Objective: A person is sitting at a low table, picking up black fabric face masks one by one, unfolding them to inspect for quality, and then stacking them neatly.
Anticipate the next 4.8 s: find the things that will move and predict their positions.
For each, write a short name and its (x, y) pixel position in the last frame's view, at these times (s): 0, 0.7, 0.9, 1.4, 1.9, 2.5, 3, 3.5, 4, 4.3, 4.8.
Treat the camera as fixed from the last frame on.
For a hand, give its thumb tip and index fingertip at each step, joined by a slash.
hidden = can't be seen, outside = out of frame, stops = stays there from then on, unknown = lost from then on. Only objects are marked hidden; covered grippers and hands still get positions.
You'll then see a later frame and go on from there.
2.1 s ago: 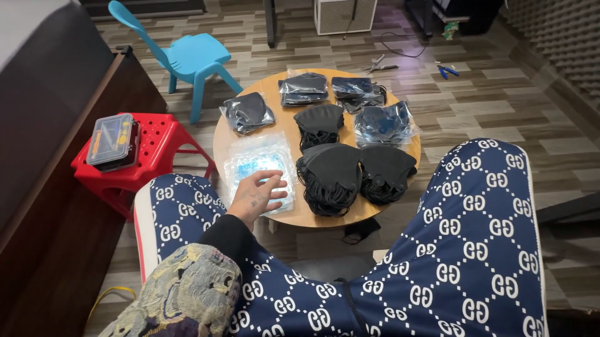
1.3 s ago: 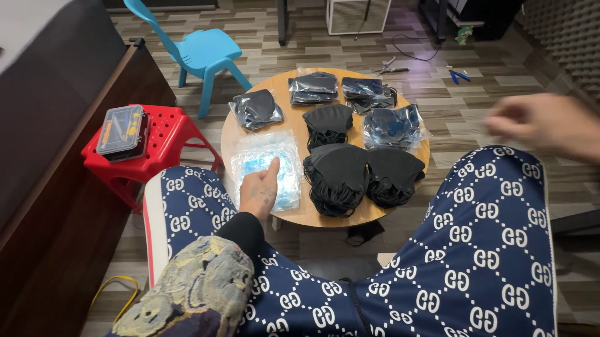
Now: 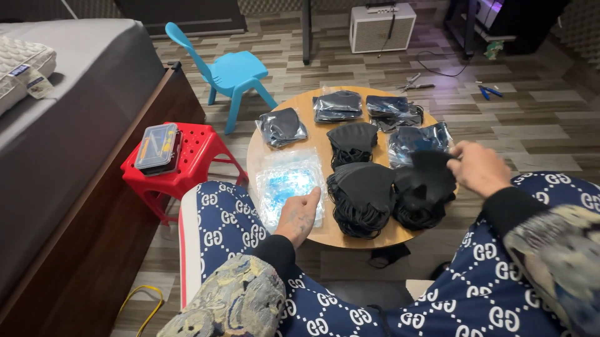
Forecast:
black fabric face mask: (429, 175) (346, 212) (330, 212) (337, 214) (337, 214) (336, 211) hidden hidden hidden hidden hidden
black fabric face mask: hidden (421, 188) (421, 188) (421, 188) (421, 188) (445, 166) (339, 208) (344, 212) (347, 208) (346, 207) (323, 209)
left hand: (318, 187)/(302, 210) (353, 187)/(353, 197) (333, 195)/(324, 199) (333, 199)/(323, 200) (329, 202)/(332, 211) (324, 193)/(332, 197) (327, 180)/(329, 192) (334, 179)/(335, 195) (319, 174)/(330, 175) (316, 170)/(334, 174) (314, 193)/(314, 205)
right hand: (450, 163)/(451, 158) (370, 203)/(367, 204) (409, 180)/(411, 176) (428, 197)/(445, 177) (445, 184)/(458, 180) (472, 155)/(468, 149) (358, 194)/(362, 190) (354, 191)/(359, 190) (362, 193)/(352, 207) (361, 192)/(351, 206) (390, 170)/(390, 175)

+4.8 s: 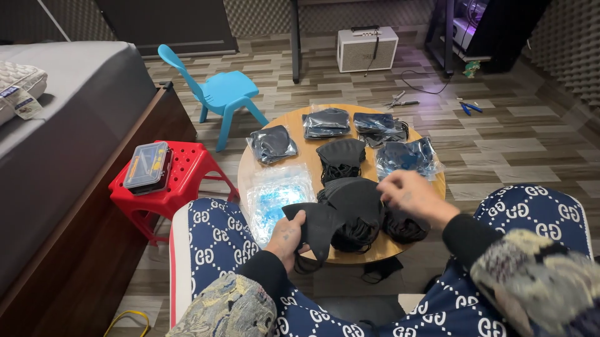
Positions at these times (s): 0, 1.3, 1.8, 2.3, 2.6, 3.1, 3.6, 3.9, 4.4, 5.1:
black fabric face mask: (317, 225) (329, 227) (332, 226) hidden hidden hidden hidden hidden hidden hidden
black fabric face mask: (416, 200) (416, 200) (424, 192) (344, 230) (344, 229) (343, 230) (348, 224) (346, 224) (333, 223) (332, 225)
left hand: (308, 209)/(308, 220) (316, 213)/(321, 224) (319, 211)/(326, 222) (333, 211)/(340, 217) (339, 213)/(347, 216) (324, 199)/(344, 216) (318, 190)/(331, 190) (315, 189)/(330, 191) (327, 207)/(328, 218) (325, 212)/(327, 223)
right hand: (381, 185)/(382, 190) (443, 203)/(443, 202) (450, 171)/(446, 169) (366, 218)/(368, 218) (360, 214)/(364, 219) (357, 208)/(357, 211) (365, 207)/(354, 223) (359, 205)/(351, 223) (370, 189)/(373, 202) (417, 210)/(437, 193)

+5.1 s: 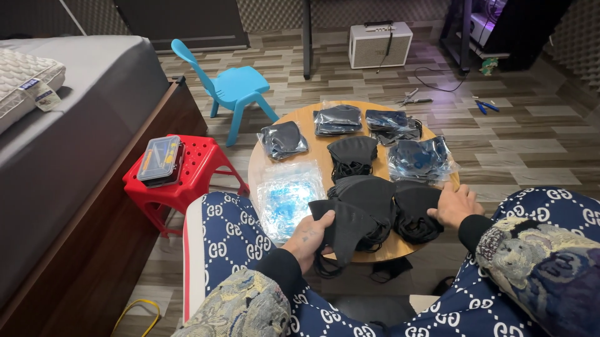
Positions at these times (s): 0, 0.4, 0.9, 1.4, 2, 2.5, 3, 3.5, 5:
black fabric face mask: (416, 199) (416, 199) (424, 200) (416, 252) (353, 235) (350, 236) (353, 229) (352, 228) (328, 216)
left hand: (334, 210)/(336, 222) (336, 210)/(336, 221) (335, 210)/(334, 220) (336, 209)/(336, 220) (352, 209)/(352, 219) (333, 185)/(348, 208) (329, 187)/(340, 185) (337, 185)/(349, 194) (320, 200)/(325, 214)
right hand: (427, 210)/(448, 193) (439, 203)/(459, 192) (452, 186)/(451, 184) (411, 206)/(407, 217) (370, 213)/(372, 212) (366, 213)/(369, 209) (366, 207)/(362, 219) (366, 201)/(361, 214) (450, 194)/(456, 191)

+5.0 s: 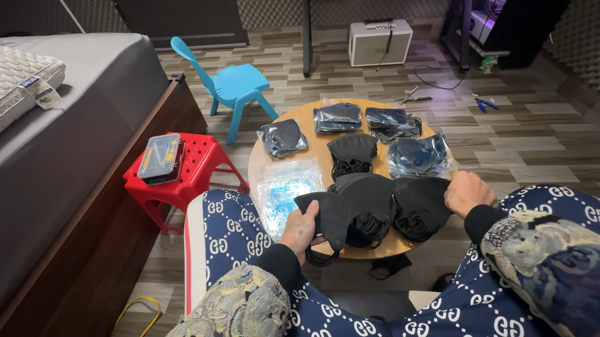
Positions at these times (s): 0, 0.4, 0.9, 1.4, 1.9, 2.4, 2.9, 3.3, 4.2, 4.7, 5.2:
black fabric face mask: (422, 197) (433, 194) (348, 224) (349, 220) (349, 218) (351, 215) (348, 213) (331, 214) (335, 216) (335, 216) hidden
black fabric face mask: hidden hidden (422, 198) (422, 198) (422, 198) (422, 198) (422, 198) (422, 198) (422, 198) (432, 183) (346, 223)
left hand: (318, 198)/(324, 212) (318, 201)/(328, 210) (337, 193)/(342, 211) (322, 178)/(339, 204) (325, 182)/(339, 186) (322, 181)/(335, 181) (344, 199)/(349, 209) (322, 199)/(321, 207) (323, 205)/(334, 209) (324, 203)/(334, 206) (345, 205)/(346, 211)
right hand: (448, 192)/(454, 189) (462, 177)/(450, 174) (364, 205)/(365, 202) (363, 205)/(365, 204) (366, 200)/(361, 212) (364, 198)/(356, 211) (361, 194)/(358, 203) (422, 187)/(423, 189) (445, 197)/(452, 191) (460, 165)/(453, 170) (364, 205)/(364, 201)

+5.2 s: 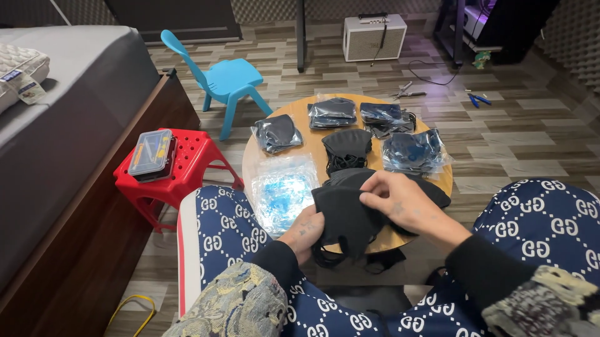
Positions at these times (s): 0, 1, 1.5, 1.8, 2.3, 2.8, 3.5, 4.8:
black fabric face mask: (348, 216) (353, 212) (351, 210) (345, 205) (332, 207) (333, 204) (332, 207) hidden
black fabric face mask: (428, 189) (428, 189) (428, 189) (428, 189) (428, 189) (428, 189) (414, 183) (348, 215)
left hand: (343, 199)/(344, 206) (323, 173)/(342, 176) (320, 174)/(341, 175) (340, 187)/(342, 199) (324, 193)/(325, 203) (323, 196)/(333, 201) (323, 197)/(333, 201) (348, 190)/(349, 204)
right hand: (362, 199)/(361, 194) (370, 192)/(364, 211) (364, 190)/(361, 208) (363, 181)/(364, 196) (424, 192)/(434, 182) (424, 199)/(445, 181) (445, 183)/(447, 182) (364, 201)/(370, 201)

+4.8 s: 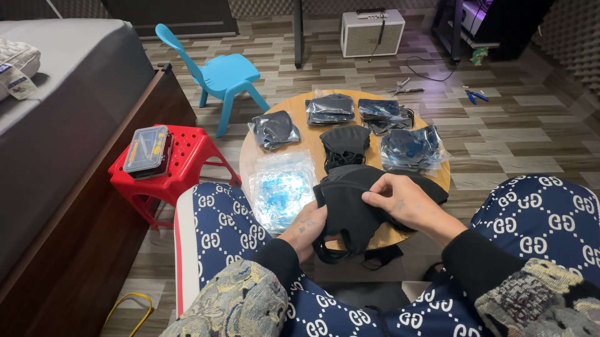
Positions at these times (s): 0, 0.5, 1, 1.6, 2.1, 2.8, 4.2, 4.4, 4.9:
black fabric face mask: (352, 212) (352, 210) (354, 208) (342, 201) (338, 205) (335, 202) hidden hidden hidden
black fabric face mask: (427, 186) (427, 186) (427, 186) (427, 186) (427, 186) (427, 186) (352, 210) (356, 208) (356, 207)
left hand: (348, 187)/(349, 201) (336, 178)/(339, 195) (324, 176)/(337, 175) (339, 188)/(340, 196) (331, 191)/(329, 195) (326, 195)/(334, 195) (342, 184)/(342, 190) (332, 173)/(343, 188) (339, 174)/(351, 182)
right hand: (363, 198)/(369, 198) (358, 191)/(361, 197) (363, 188)/(358, 206) (361, 180)/(360, 183) (420, 197)/(434, 182) (431, 192)/(451, 180) (363, 199)/(370, 196) (363, 198)/(371, 195) (363, 190)/(363, 205)

